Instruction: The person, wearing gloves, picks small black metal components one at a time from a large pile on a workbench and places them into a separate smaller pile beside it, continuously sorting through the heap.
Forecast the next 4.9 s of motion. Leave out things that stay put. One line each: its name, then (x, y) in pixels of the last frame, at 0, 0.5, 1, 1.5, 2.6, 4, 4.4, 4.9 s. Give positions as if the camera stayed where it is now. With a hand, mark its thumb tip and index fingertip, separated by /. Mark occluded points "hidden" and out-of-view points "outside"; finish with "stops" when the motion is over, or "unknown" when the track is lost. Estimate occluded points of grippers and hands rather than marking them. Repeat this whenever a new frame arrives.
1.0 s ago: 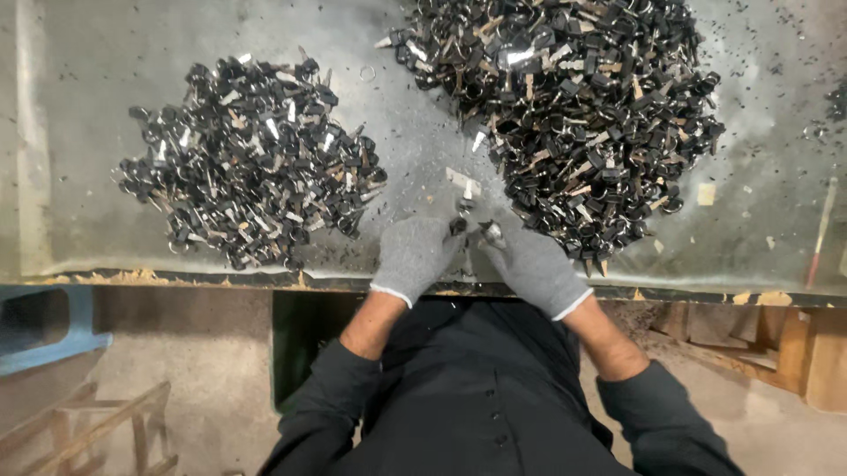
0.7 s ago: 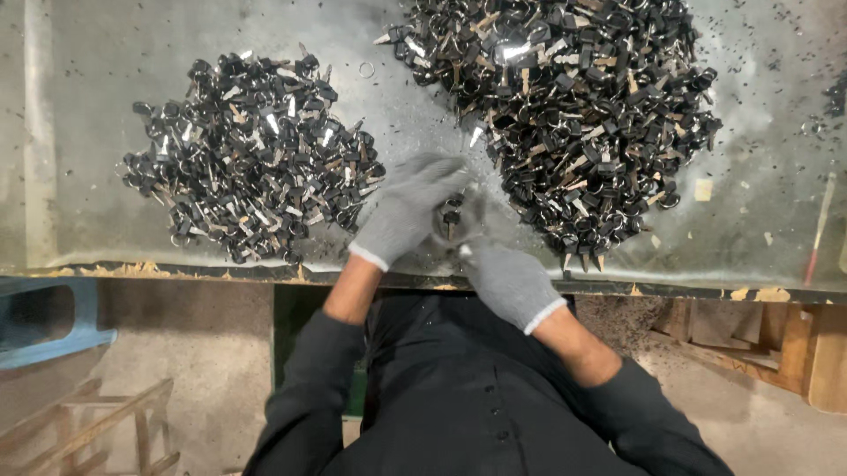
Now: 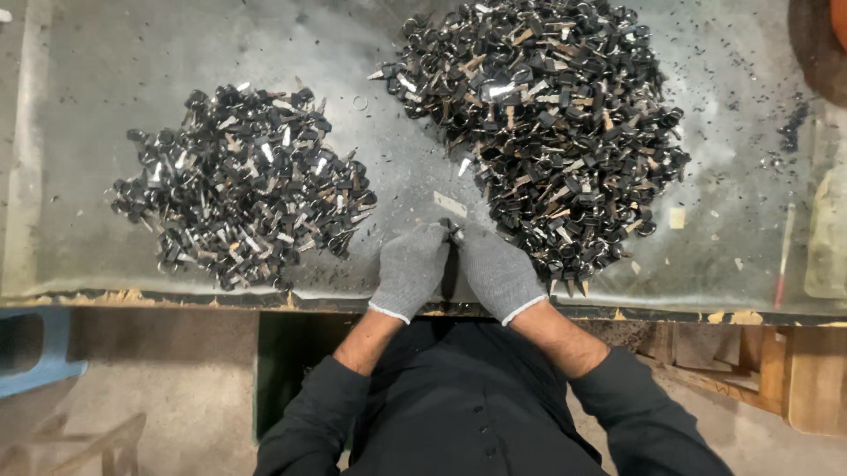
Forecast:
left hand: (445, 247)/(444, 233) (444, 243)/(455, 222) (447, 246)/(449, 235) (448, 245)/(453, 229) (442, 252)/(433, 249) (447, 253)/(435, 255) (442, 252)/(447, 237) (443, 254)/(448, 241)
right hand: (466, 241)/(470, 234) (465, 253)/(471, 236) (462, 253)/(468, 236) (466, 252)/(471, 252) (468, 262)/(467, 246) (461, 256)/(466, 232) (466, 258)/(472, 244) (478, 255)/(485, 244)

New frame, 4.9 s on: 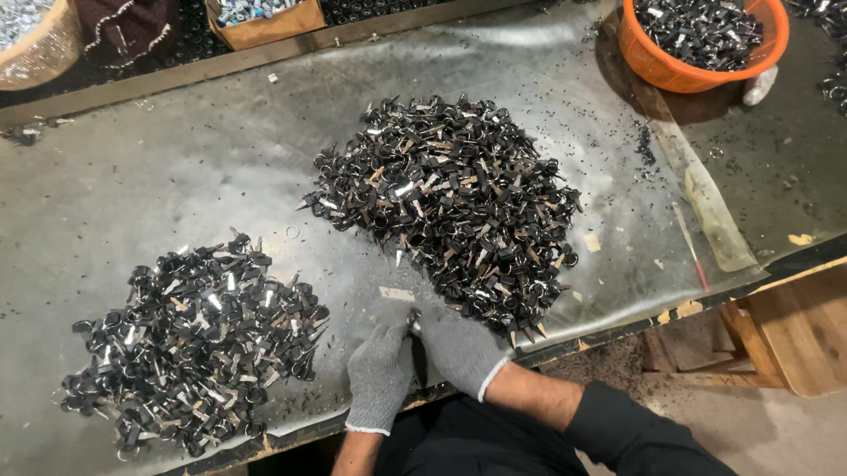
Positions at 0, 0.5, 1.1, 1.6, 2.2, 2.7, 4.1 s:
small metal trimming tool: (417, 327) (422, 330) (428, 335) (425, 332) (447, 336) (442, 338) (424, 334)
black-headed keys on a ring: hidden hidden hidden hidden hidden (408, 280) (423, 322)
left hand: (404, 341)/(405, 328) (399, 340)/(391, 308) (411, 345)/(403, 344) (410, 346)/(404, 348) (418, 261)/(410, 246) (410, 286)/(405, 260) (407, 341)/(408, 328)
right hand: (436, 332)/(441, 319) (432, 348)/(421, 309) (434, 348)/(436, 327) (428, 341)/(431, 327) (443, 349)/(439, 304) (433, 348)/(428, 304) (426, 347)/(434, 340)

